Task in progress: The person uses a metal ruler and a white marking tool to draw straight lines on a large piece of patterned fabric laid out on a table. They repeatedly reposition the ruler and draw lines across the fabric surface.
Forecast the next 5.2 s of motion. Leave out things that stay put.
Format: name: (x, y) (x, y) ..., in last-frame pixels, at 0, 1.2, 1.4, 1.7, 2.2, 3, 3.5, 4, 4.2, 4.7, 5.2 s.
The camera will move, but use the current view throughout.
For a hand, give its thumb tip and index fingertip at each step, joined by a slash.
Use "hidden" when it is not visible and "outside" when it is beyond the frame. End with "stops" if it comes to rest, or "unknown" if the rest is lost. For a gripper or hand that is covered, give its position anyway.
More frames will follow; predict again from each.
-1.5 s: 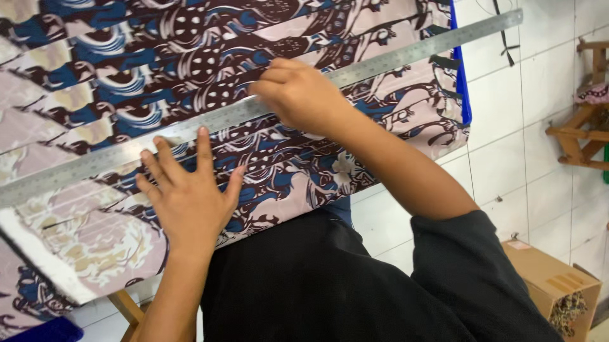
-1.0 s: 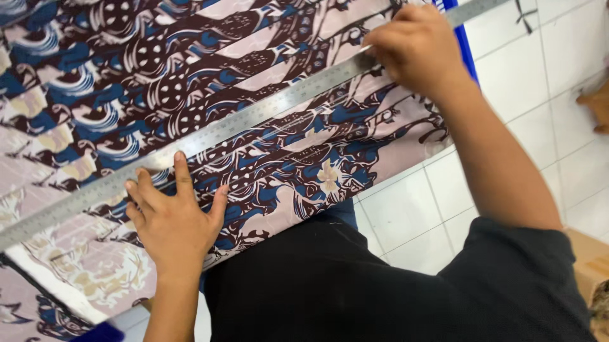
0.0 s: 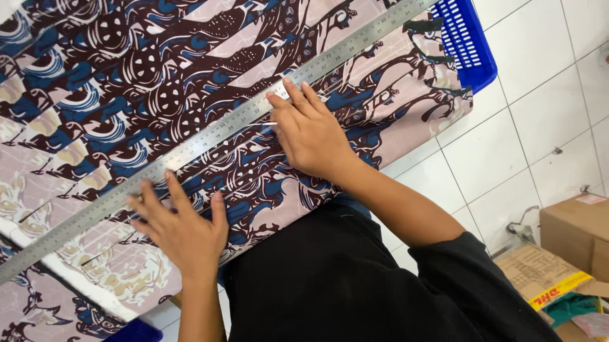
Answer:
white tailor's chalk: (269, 124) (278, 117) (277, 122) (277, 122) (277, 121) (279, 117) (276, 121) (277, 119) (276, 118) (279, 112) (277, 111)
left hand: (216, 193)/(167, 175) (204, 194)/(159, 176) (205, 195)/(160, 176) (203, 196)/(162, 178) (202, 197)/(161, 180) (203, 194)/(168, 177) (197, 192)/(165, 177) (198, 192)/(166, 178) (196, 192)/(165, 178) (200, 186)/(165, 171) (203, 191)/(167, 175)
right hand: (277, 128)/(276, 118) (281, 120)/(276, 100) (279, 122)/(274, 110) (276, 121)/(275, 115) (276, 119)/(275, 117) (280, 114)/(277, 112) (277, 119)/(273, 112) (278, 117)/(276, 113) (276, 116)/(274, 112) (282, 110)/(276, 107) (279, 109)/(278, 105)

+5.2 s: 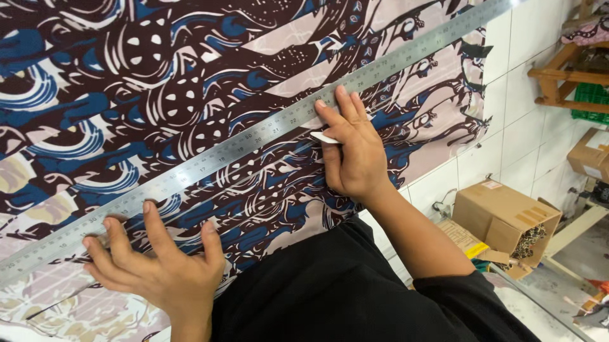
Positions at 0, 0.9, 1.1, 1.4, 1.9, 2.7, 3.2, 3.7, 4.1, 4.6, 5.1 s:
long metal ruler: (233, 148) (258, 138) (242, 141) (238, 140) (223, 151) (211, 160) (211, 159) (212, 156) (215, 156) (215, 157) (226, 147)
white tailor's chalk: (324, 138) (325, 140) (320, 137) (321, 134) (314, 137) (312, 138) (310, 138) (314, 135) (318, 132) (314, 138) (317, 133)
left hand: (207, 226)/(149, 206) (204, 223)/(147, 205) (197, 225)/(141, 205) (196, 225)/(137, 208) (197, 229)/(134, 213) (198, 234)/(134, 218) (195, 236)/(130, 218) (192, 240)/(128, 218) (193, 239)/(128, 221) (196, 234)/(133, 216) (194, 230)/(135, 211)
right hand: (326, 134)/(329, 132) (326, 138)/(323, 129) (321, 133)/(320, 131) (320, 132)/(320, 128) (312, 137)/(314, 129) (309, 137)/(311, 129) (309, 138)/(305, 120) (311, 135)/(313, 121) (315, 132)/(321, 126) (312, 137)/(315, 130) (317, 132)/(319, 126)

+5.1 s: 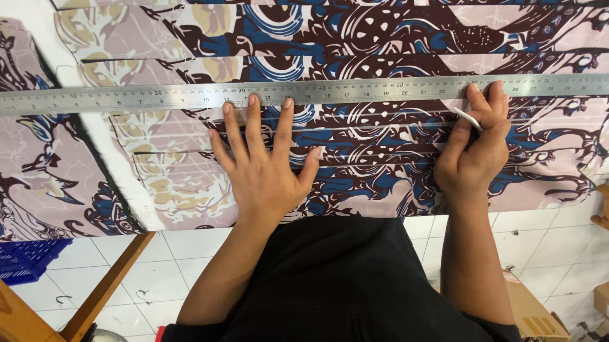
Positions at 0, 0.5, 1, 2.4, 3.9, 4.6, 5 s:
long metal ruler: (390, 88) (401, 88) (401, 86) (403, 88) (354, 80) (341, 92) (350, 86)
white tailor's chalk: (466, 117) (468, 118) (469, 116) (474, 117) (290, 68) (49, 47) (318, 67)
left hand: (316, 146)/(288, 103) (317, 144)/(289, 100) (317, 144)/(289, 94) (326, 143)/(291, 96) (374, 144)/(348, 92) (357, 155)/(338, 111) (370, 151)/(344, 95)
right hand: (467, 116)/(473, 111) (470, 116)/(475, 108) (472, 118)/(485, 97) (474, 118)/(483, 108) (302, 74)/(293, 63) (71, 59)/(56, 42) (321, 72)/(320, 55)

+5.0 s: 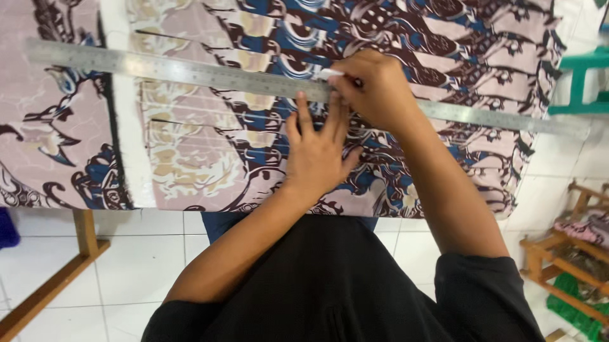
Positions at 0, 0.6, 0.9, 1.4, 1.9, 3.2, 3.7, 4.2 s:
long metal ruler: (347, 95) (370, 100) (365, 101) (366, 101) (380, 116) (335, 199) (319, 138) (332, 101)
white tailor's chalk: (331, 73) (350, 87) (444, 105) hidden hidden (528, 202) (524, 179) (519, 147)
left hand: (359, 148)/(343, 101) (362, 149)/(344, 104) (354, 149)/(334, 103) (353, 150)/(335, 103) (321, 129)/(312, 89) (256, 187)/(257, 169) (278, 130)/(286, 112) (253, 122)/(238, 98)
right hand: (333, 77)/(334, 65) (361, 100)/(361, 84) (449, 110)/(453, 105) unknown

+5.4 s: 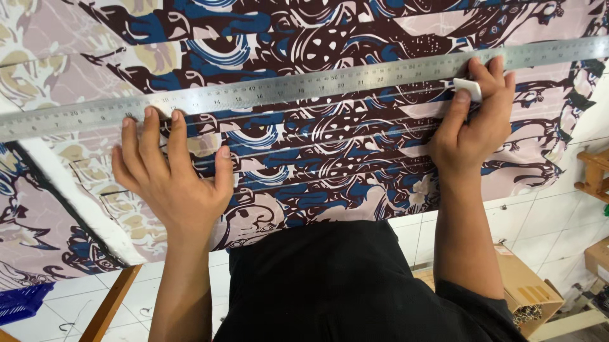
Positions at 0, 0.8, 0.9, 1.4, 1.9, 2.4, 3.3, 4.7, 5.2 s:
white tailor's chalk: (467, 88) (464, 88) (463, 85) (462, 83) (461, 83) (455, 86) (448, 88) (468, 88) (467, 86)
right hand: (467, 88)/(478, 65) (465, 85)/(465, 77) (462, 86)/(462, 76) (461, 83)/(461, 76) (460, 83)/(465, 74) (454, 87)/(462, 61) (446, 92)/(451, 65) (466, 88)/(470, 73) (467, 86)/(470, 71)

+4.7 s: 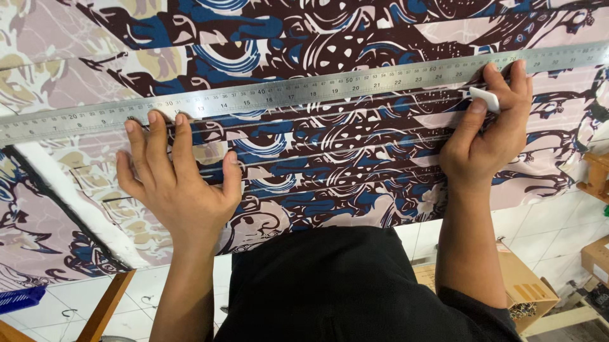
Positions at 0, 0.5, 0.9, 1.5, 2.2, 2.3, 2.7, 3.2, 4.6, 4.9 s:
long metal ruler: (349, 85) (348, 84) (349, 83) (347, 84) (359, 76) (359, 78) (354, 79) (352, 79) (378, 75) (348, 76)
left hand: (228, 149)/(181, 119) (229, 149)/(180, 118) (228, 151)/(182, 119) (224, 152)/(175, 117) (229, 148)/(181, 110) (233, 147)/(182, 109) (233, 147)/(182, 112) (233, 148)/(184, 112) (235, 142)/(188, 107) (230, 141)/(183, 106)
right hand: (483, 99)/(488, 83) (483, 96)/(488, 80) (481, 94)/(490, 72) (472, 103)/(487, 76) (484, 95)/(492, 81) (485, 97)/(490, 83) (483, 98)/(496, 80) (478, 97)/(493, 81) (484, 94)/(499, 72) (484, 95)/(495, 71)

